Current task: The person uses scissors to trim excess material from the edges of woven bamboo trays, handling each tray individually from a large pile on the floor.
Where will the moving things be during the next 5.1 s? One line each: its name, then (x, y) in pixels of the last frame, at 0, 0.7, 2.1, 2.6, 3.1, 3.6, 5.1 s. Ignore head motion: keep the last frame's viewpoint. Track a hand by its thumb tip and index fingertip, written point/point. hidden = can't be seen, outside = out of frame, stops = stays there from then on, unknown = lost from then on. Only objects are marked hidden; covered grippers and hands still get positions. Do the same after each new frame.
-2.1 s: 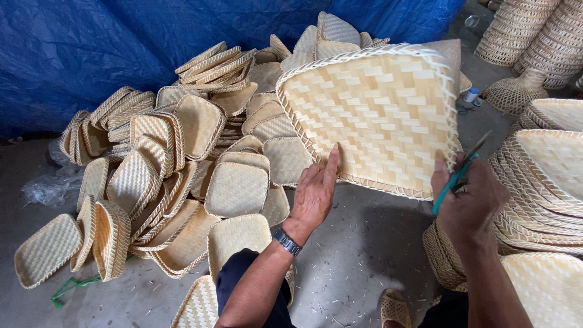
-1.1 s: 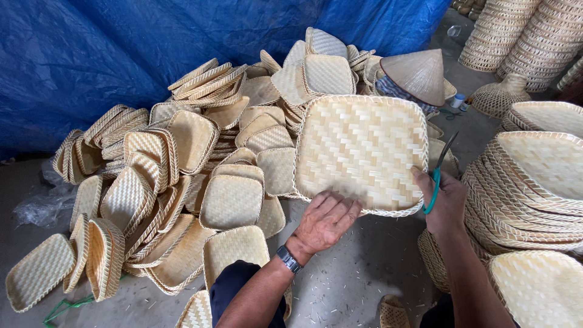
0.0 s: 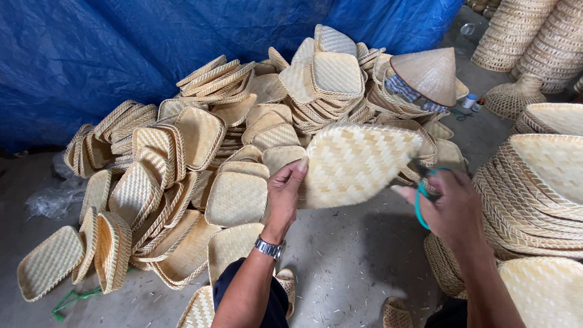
teal-handled scissors: (423, 185) (392, 170) (439, 186) (444, 184) (443, 193) (437, 200) (413, 194)
woven bamboo tray: (355, 166) (348, 179) (354, 177) (351, 176) (357, 186) (362, 195) (369, 224)
left hand: (303, 167)/(307, 161) (316, 176)/(316, 169) (281, 155)/(289, 150) (275, 159)/(279, 155) (280, 156)/(287, 149) (307, 167)/(285, 144) (345, 191)/(342, 170)
right hand: (405, 194)/(430, 187) (386, 186)/(412, 181) (415, 193)/(419, 190) (417, 188)/(424, 184) (409, 202)/(422, 194) (408, 209)/(416, 199) (394, 212)/(401, 202)

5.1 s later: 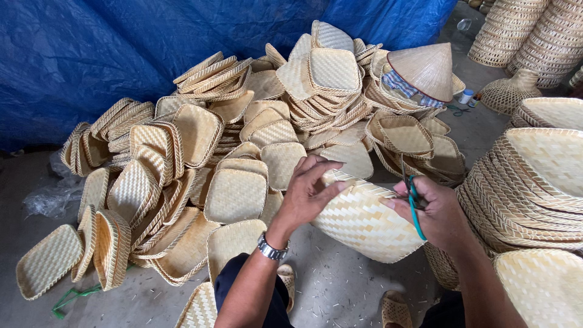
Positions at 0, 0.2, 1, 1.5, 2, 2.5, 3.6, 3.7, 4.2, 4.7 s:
teal-handled scissors: (410, 189) (413, 184) (379, 190) (378, 195) (377, 194) (375, 198) (362, 218) (372, 200) (374, 192) (377, 187)
woven bamboo tray: (367, 219) (362, 218) (343, 216) (343, 217) (343, 219) (344, 218) (348, 203) (347, 205) (344, 217) (345, 212)
left hand: (343, 186)/(339, 165) (327, 174)/(332, 161) (321, 164)/(321, 158) (323, 166)/(323, 159) (323, 165)/(322, 161) (322, 165)/(321, 160) stops
right hand: (391, 206)/(398, 197) (392, 203)/(398, 193) (368, 208)/(402, 200) (368, 214)/(400, 208) (365, 213)/(397, 203) (372, 216)/(390, 202) (365, 226)/(384, 214) (363, 218)/(391, 203) (370, 211)/(393, 197) (366, 207)/(398, 189)

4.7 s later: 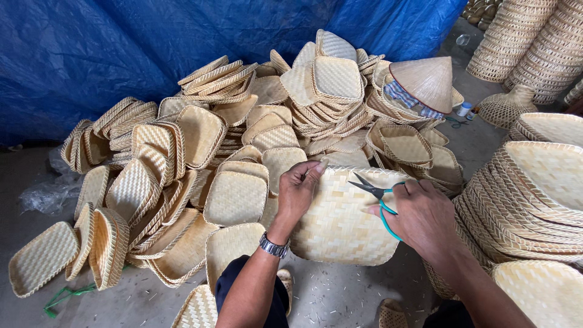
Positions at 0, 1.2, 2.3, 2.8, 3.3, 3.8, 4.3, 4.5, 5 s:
teal-handled scissors: (380, 193) (446, 181) (439, 185) (456, 169) (364, 199) (394, 212) (448, 192) (464, 191) outside
woven bamboo tray: (348, 217) (381, 208) (376, 231) (374, 191) (349, 155) (343, 153) (375, 165) (387, 168) (501, 209)
left hand: (323, 167)/(322, 165) (340, 185)/(332, 162) (299, 160)/(299, 165) (320, 168)/(323, 164) (284, 161)/(292, 158) (280, 161)/(285, 158) (361, 205)/(365, 192) (374, 214)/(387, 200) (373, 207)/(380, 189)
right hand: (369, 213)/(401, 196) (420, 192)/(419, 180) (421, 197)/(414, 191) (440, 166)/(449, 166) (350, 214)/(373, 217) (380, 218)/(389, 214) (439, 185)/(430, 194) (451, 186)/(444, 195) (578, 276)/(570, 284)

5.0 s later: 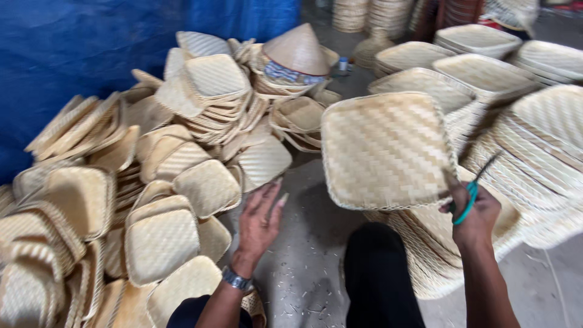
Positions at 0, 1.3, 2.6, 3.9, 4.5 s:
teal-handled scissors: (473, 185) (486, 253) (371, 203) (349, 186) (348, 169)
woven bamboo tray: (387, 151) (461, 204) stops
woven bamboo tray: outside outside outside (180, 170) (285, 169)
left hand: (280, 202)/(279, 182) (304, 211)/(306, 196) outside (162, 176)/(157, 177) (226, 169)/(229, 168)
right hand: (450, 183)/(448, 191) (478, 238)/(474, 256) (357, 206)/(374, 202) (338, 194)/(359, 196) (334, 169)/(334, 168)

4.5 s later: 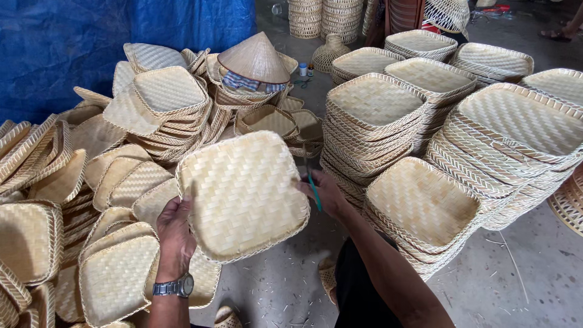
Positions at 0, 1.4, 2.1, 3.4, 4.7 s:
teal-handled scissors: (312, 182) (323, 157) (312, 180) (316, 188) (294, 213)
woven bamboo tray: (242, 195) (224, 150) (238, 146) (240, 188) (260, 248)
left hand: (184, 196)/(188, 194) (165, 204)/(178, 185) (222, 210)/(207, 194) (170, 208)/(181, 202) (230, 200)/(213, 183)
right hand: (298, 184)/(298, 182) (310, 162)/(307, 166) (295, 181)/(294, 182) (303, 192)/(303, 193) (282, 218)/(292, 212)

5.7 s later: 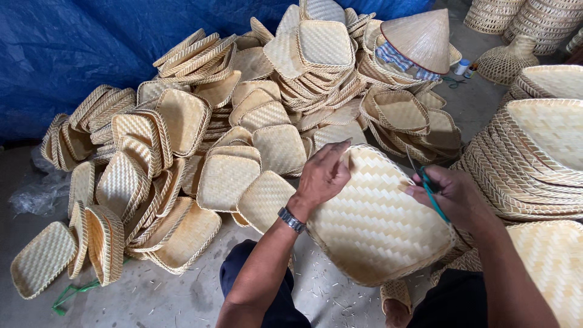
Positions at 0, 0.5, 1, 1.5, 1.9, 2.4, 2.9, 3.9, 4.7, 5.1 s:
teal-handled scissors: (424, 180) (421, 160) (348, 169) (340, 167) (337, 169) (442, 171) (444, 167) (443, 158) (456, 137) (441, 147)
woven bamboo tray: (378, 217) (388, 179) (390, 166) (388, 163) (382, 163) (362, 154) (356, 150) (354, 135) (355, 122) (350, 129)
left hand: (344, 163)/(346, 141) (318, 145)/(329, 144) (312, 148)/(321, 145) (311, 148)/(321, 144) (309, 150)/(319, 146) (282, 145)/(296, 139) (280, 138)/(265, 124) (282, 146)/(286, 132) (280, 142)/(286, 128) (300, 148)/(299, 128)
right hand: (410, 192)/(419, 189) (396, 176)/(423, 161) (352, 179)/(366, 176) (345, 176)/(357, 176) (342, 179)/(351, 178) (418, 167)/(450, 168) (423, 162)/(428, 175) (421, 161)/(420, 156) (430, 142)/(432, 137) (421, 145)/(426, 147)

